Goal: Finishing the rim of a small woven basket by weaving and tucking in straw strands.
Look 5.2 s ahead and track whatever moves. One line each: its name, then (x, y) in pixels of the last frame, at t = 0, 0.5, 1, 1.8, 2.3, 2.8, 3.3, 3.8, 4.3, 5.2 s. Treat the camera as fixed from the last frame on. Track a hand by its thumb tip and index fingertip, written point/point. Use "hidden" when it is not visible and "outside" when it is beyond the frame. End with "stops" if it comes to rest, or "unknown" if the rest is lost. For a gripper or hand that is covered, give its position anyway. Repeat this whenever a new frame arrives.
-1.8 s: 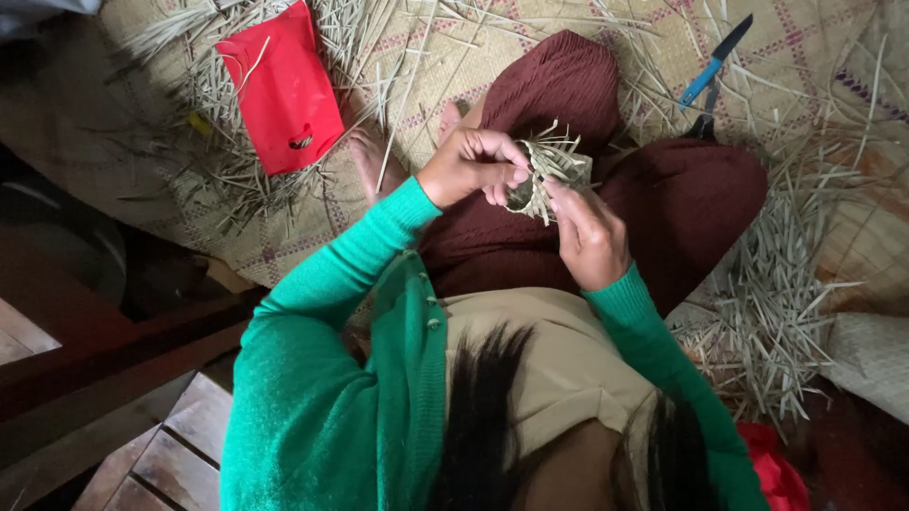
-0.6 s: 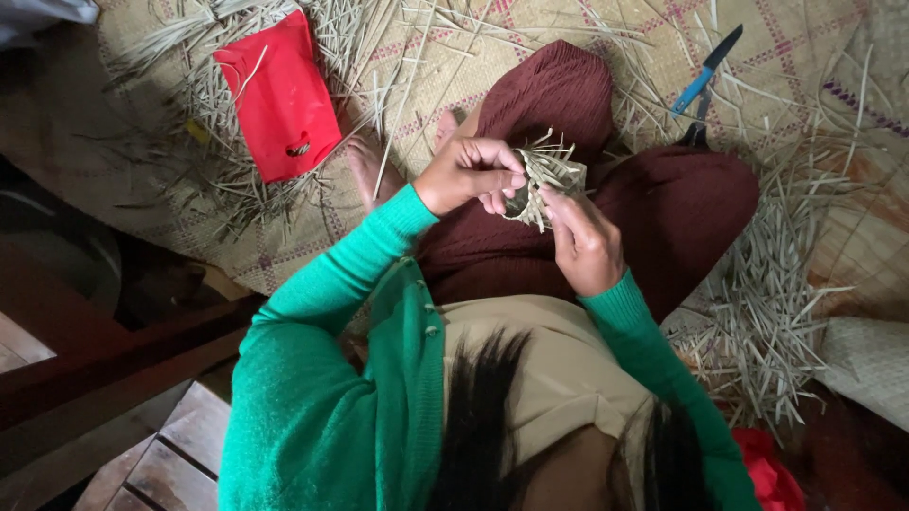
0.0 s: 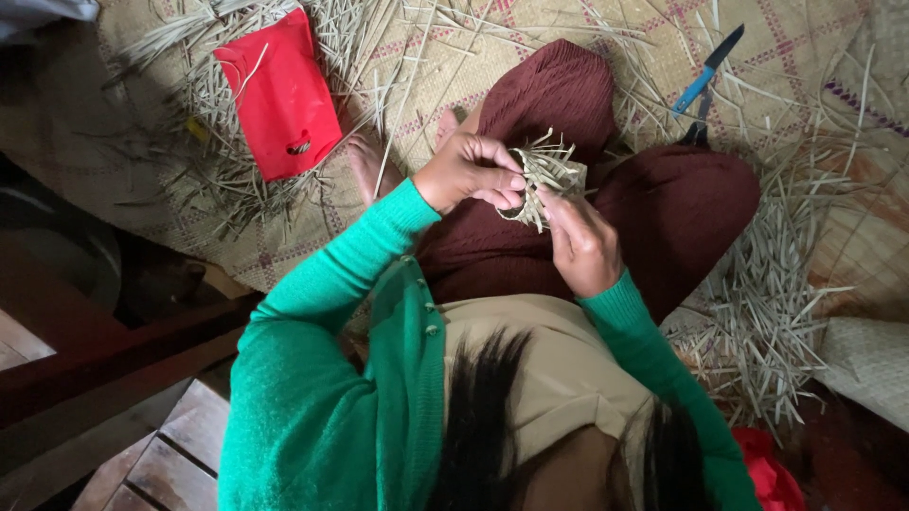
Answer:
small woven straw basket: (548, 182) (540, 170) (527, 181) (538, 187) (541, 184) (532, 160) (572, 149) (543, 110) outside outside
thin black awl: hidden hidden hidden hidden hidden hidden (553, 195) (592, 137) (669, 102) (583, 35)
left hand: (518, 185)/(518, 175) (529, 169)/(522, 113) (505, 181)/(490, 170) (515, 184)/(512, 183) (502, 171)/(500, 106) (507, 138)/(501, 141) (541, 137)/(529, 153) (522, 140)/(508, 130) outside (213, 3)/(223, 40)
right hand: (546, 209)/(536, 192) (539, 209)/(523, 189) (535, 205)/(521, 193) (547, 227)/(526, 200) (561, 244)/(524, 200) (578, 246)/(542, 205) (587, 233)/(572, 209) (603, 180)/(604, 151) (684, 87)/(694, 60) (568, 76)/(577, 53)

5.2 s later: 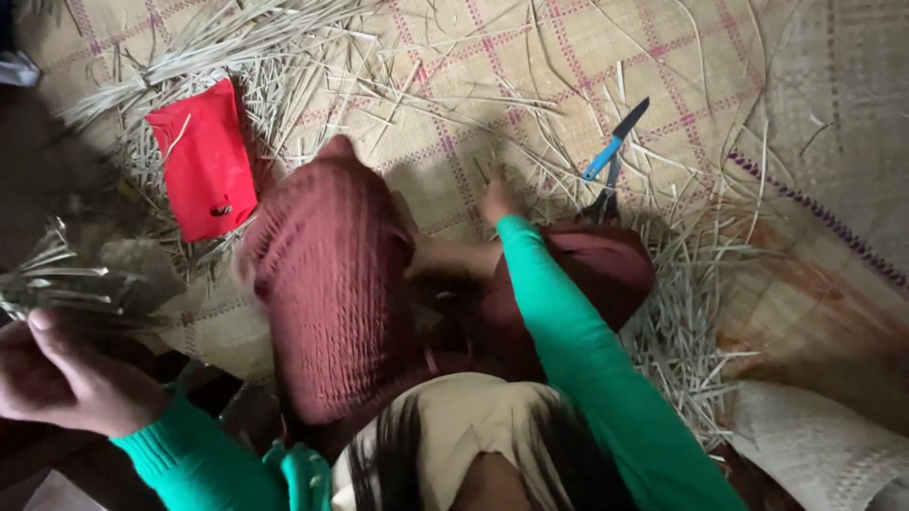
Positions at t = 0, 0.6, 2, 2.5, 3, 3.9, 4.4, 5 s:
small woven straw basket: (78, 284) (145, 266) (198, 260) (198, 262) (213, 272) (223, 263) (217, 260) (189, 271)
thin black awl: (491, 170) (462, 203) stops
long straw strand: hidden (496, 127) (513, 174) (511, 161) (494, 161) (499, 160) (493, 151) (479, 153)
left hand: (30, 318)/(53, 332) (118, 275)/(122, 290) (172, 265)/(173, 278) (175, 267)/(176, 276) (194, 271)/(196, 284) (199, 259)/(203, 272) (198, 261)/(201, 270) (180, 269)/(185, 281)
right hand: (488, 191)/(497, 167) (523, 183)/(514, 161) (558, 194)/(550, 188) (551, 185)/(552, 182) (535, 182)/(533, 191) (540, 190)/(535, 184) (534, 187)/(533, 182) (548, 189)/(542, 186)

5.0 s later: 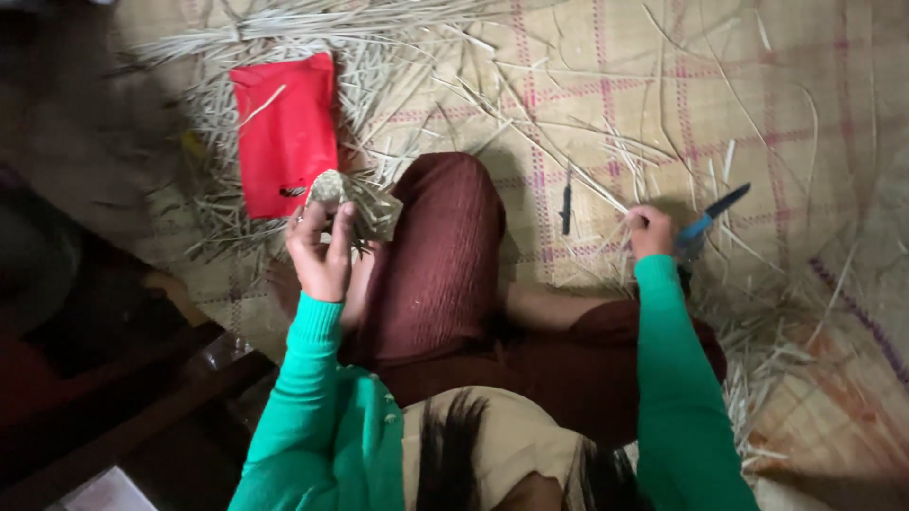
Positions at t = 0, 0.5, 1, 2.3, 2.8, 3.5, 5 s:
small woven straw basket: (355, 207) (368, 191) (539, 311) (551, 182) (547, 202) (518, 230) (559, 256)
long straw strand: (575, 172) (615, 190) hidden hidden hidden hidden hidden
left hand: (350, 203)/(348, 215) (371, 206)/(372, 209) (513, 301)/(514, 303) (527, 190)/(529, 189) (527, 207)/(531, 206) (506, 244)/(508, 235) (551, 261)/(554, 260)
right hand: (633, 217)/(628, 214) (565, 215)/(583, 203) (594, 213)/(595, 206) (588, 206)/(588, 200) (632, 175)/(617, 183) (547, 229)/(566, 212) (581, 272)/(582, 267)

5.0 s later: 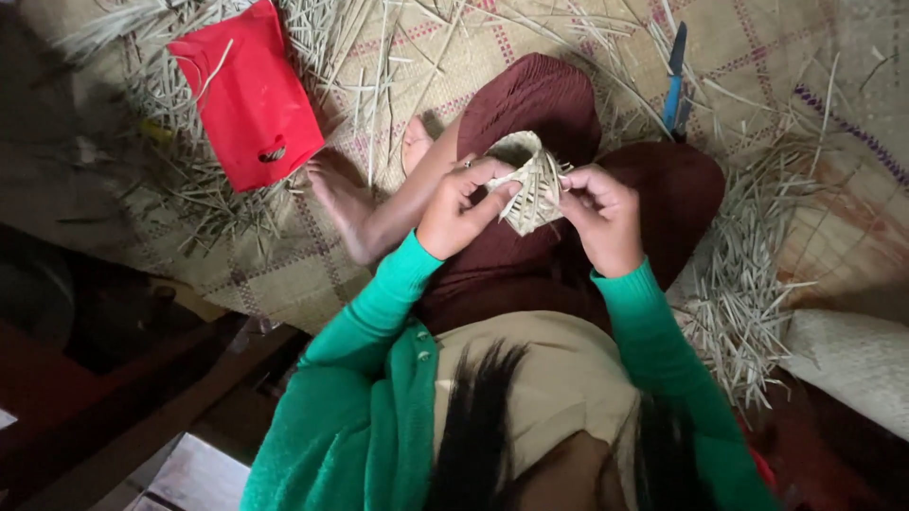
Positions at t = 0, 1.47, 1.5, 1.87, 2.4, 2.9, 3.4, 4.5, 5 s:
small woven straw basket: (525, 182) (514, 185) (514, 186) (510, 172) (511, 170) (509, 167) (512, 168) (507, 184) (500, 189)
left hand: (517, 191)/(519, 188) (512, 202)/(509, 195) (511, 203)/(508, 195) (509, 193)/(499, 195) (514, 186)/(503, 197) (510, 200)/(507, 194) (512, 193)/(503, 200) (503, 200)/(487, 219) (502, 176)/(492, 205)
right hand: (552, 194)/(553, 188) (531, 200)/(543, 186) (531, 202)/(543, 187) (523, 190)/(536, 183) (528, 171)/(542, 183) (525, 172)/(547, 173) (523, 169)/(543, 183) (519, 176)/(538, 171) (508, 175)/(514, 178)

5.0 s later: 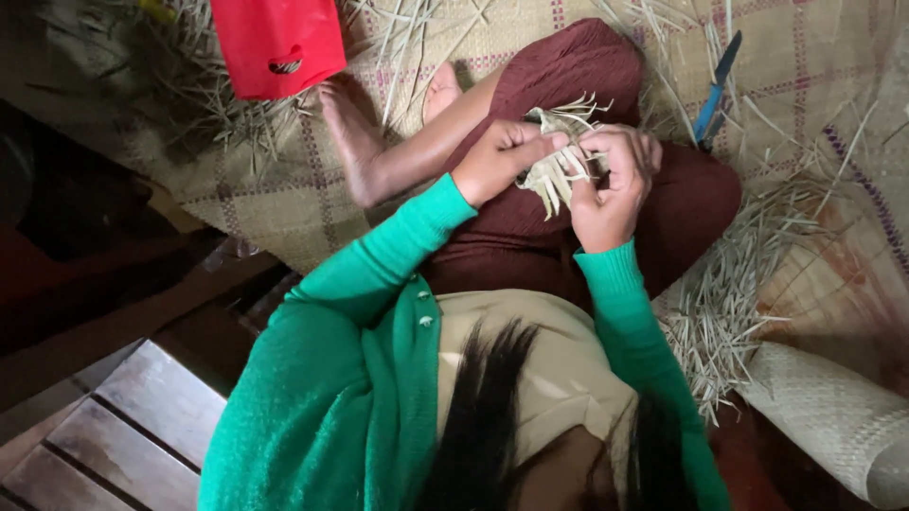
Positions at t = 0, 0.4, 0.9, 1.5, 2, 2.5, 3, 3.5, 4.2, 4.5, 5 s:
left hand: (561, 143)/(540, 171) (574, 160)/(530, 179) (580, 173)/(541, 174) (562, 191)/(529, 188) (569, 185)/(555, 168) (569, 177)/(557, 173) (554, 187)/(546, 188) (558, 188)/(535, 190) (557, 181)/(542, 189) (549, 179)/(548, 172) (552, 176)/(541, 185)
right hand: (571, 143)/(578, 148) (573, 140)/(581, 145) (577, 140)/(585, 145) (580, 156)/(592, 137) (568, 156)/(584, 160) (581, 156)/(593, 154) (582, 165)/(600, 135) (569, 162)/(591, 155) (574, 144)/(589, 154) (580, 148)/(596, 158) (579, 156)/(590, 163)

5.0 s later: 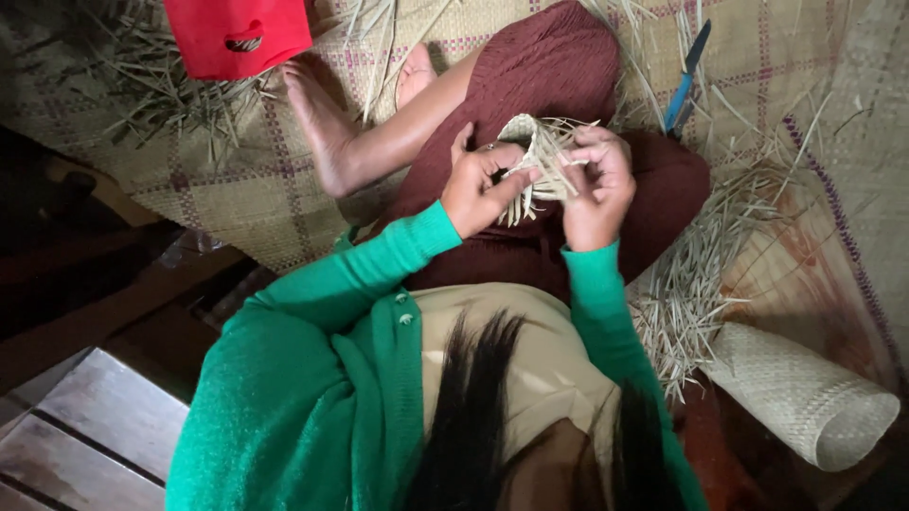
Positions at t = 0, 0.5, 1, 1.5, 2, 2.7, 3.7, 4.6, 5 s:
small woven straw basket: (538, 162) (541, 148) (529, 148) (534, 147) (567, 145) (556, 159) (543, 157) (554, 146) (556, 138)
left hand: (533, 173)/(522, 183) (539, 166)/(531, 158) (541, 164)/(538, 166) (539, 164)/(535, 174) (560, 175)/(561, 172) (556, 147)/(546, 165) (537, 119)/(546, 144) (563, 166)/(554, 160) (559, 163)/(553, 151)
right hand: (559, 154)/(570, 162) (555, 155)/(574, 157) (554, 143)/(571, 154) (560, 138)/(574, 150) (577, 147)/(594, 149) (580, 140)/(583, 143) (569, 140)/(576, 132) (593, 133)/(601, 145) (588, 140)/(591, 140)

